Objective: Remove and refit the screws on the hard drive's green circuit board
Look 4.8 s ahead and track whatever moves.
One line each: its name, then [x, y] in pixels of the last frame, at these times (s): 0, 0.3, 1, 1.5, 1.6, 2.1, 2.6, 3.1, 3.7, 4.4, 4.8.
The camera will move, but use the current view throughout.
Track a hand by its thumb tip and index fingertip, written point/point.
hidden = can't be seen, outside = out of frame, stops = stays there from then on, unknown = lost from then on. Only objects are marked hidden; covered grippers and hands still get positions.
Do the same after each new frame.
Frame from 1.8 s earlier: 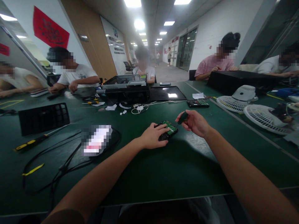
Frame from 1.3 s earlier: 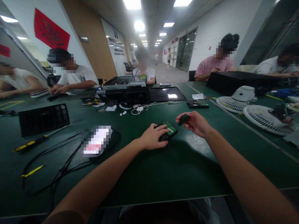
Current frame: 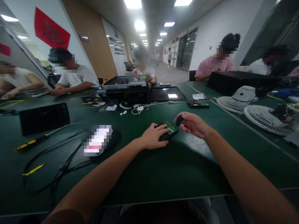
dark green-handled screwdriver: [179, 121] [181, 119] [181, 120] [183, 120] [183, 120] [182, 120] [182, 117] [180, 119] [182, 119] [196, 111] [212, 120]
right hand: [182, 115]/[178, 117] [183, 113]/[178, 115] [184, 114]/[178, 113] [186, 114]/[181, 115] [186, 114]/[182, 116] [184, 111]/[179, 116] [186, 109]/[179, 112] [183, 112]/[181, 115] [183, 111]/[182, 112] [191, 108]/[192, 105] [208, 118]/[207, 115]

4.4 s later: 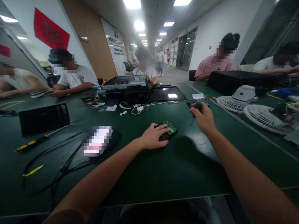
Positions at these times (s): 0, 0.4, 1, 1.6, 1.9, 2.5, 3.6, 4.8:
black hard drive with green circuit board: [168, 131] [168, 132] [167, 131] [168, 130] [167, 131] [167, 138] [168, 143] [168, 144]
dark green-handled screwdriver: [196, 111] [212, 120] [213, 120] [211, 120] [209, 118] [204, 121] [197, 121] [180, 133]
left hand: [169, 143]/[170, 129] [168, 144]/[170, 129] [169, 143]/[171, 129] [169, 143]/[171, 129] [171, 144]/[171, 129] [176, 145]/[170, 127] [163, 128]/[164, 126] [165, 132]/[164, 130]
right hand: [191, 108]/[191, 105] [208, 118]/[207, 115] [207, 118]/[208, 118] [207, 119]/[205, 118] [205, 118]/[201, 116] [201, 120]/[199, 118] [190, 120]/[190, 121] [172, 137]/[171, 137]

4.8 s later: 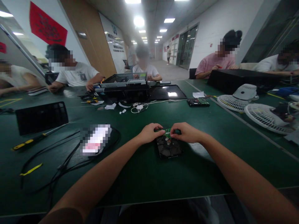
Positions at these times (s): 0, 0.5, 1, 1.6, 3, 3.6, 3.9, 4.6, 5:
black hard drive with green circuit board: [168, 143] [168, 143] [168, 143] [168, 142] [166, 141] [166, 142] [167, 142] [175, 137] [174, 136]
dark green-handled screwdriver: [180, 133] [180, 132] [180, 132] [184, 132] [184, 132] [189, 116] [188, 114] [182, 117] [183, 117]
left hand: [165, 131]/[163, 128] [164, 131]/[163, 129] [164, 131]/[163, 129] [165, 131]/[163, 129] [161, 131]/[155, 131] [154, 151]/[164, 128] [160, 148]/[166, 131] [173, 144]/[168, 127] [169, 146]/[169, 129]
right hand: [172, 136]/[171, 136] [172, 137]/[171, 136] [173, 136]/[171, 136] [178, 138]/[180, 140] [179, 138]/[180, 140] [184, 109]/[183, 111] [186, 107]/[185, 108] [179, 113]/[180, 114] [180, 112]/[181, 114]

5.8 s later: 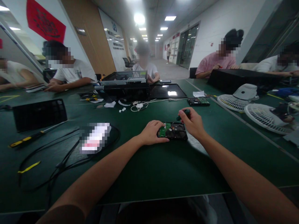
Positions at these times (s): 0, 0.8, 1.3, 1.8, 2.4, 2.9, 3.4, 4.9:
right hand: [180, 111]/[180, 112] [180, 112]/[180, 113] [178, 113]/[179, 109] [186, 106]/[177, 110] [181, 111]/[176, 114] [182, 109]/[177, 111] stops

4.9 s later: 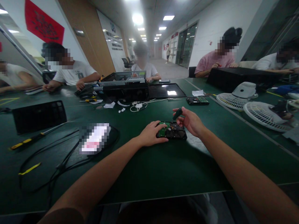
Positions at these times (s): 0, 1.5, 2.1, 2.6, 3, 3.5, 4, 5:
right hand: [182, 108]/[175, 110] [182, 110]/[176, 113] [183, 112]/[175, 115] [179, 113]/[174, 113] [181, 110]/[176, 111] stops

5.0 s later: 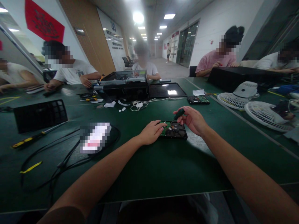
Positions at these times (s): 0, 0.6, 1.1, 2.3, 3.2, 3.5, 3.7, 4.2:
dark green-handled screwdriver: [178, 114] [177, 115] [177, 111] [173, 109] stops
left hand: [163, 128]/[167, 124] [166, 142]/[167, 125] [165, 140]/[167, 125] stops
right hand: [183, 108]/[180, 110] [181, 109]/[179, 108] [180, 104]/[177, 104] [175, 104]/[171, 104] [171, 105]/[170, 106] [175, 106]/[169, 104] [173, 105]/[172, 106] [169, 106]/[171, 106]

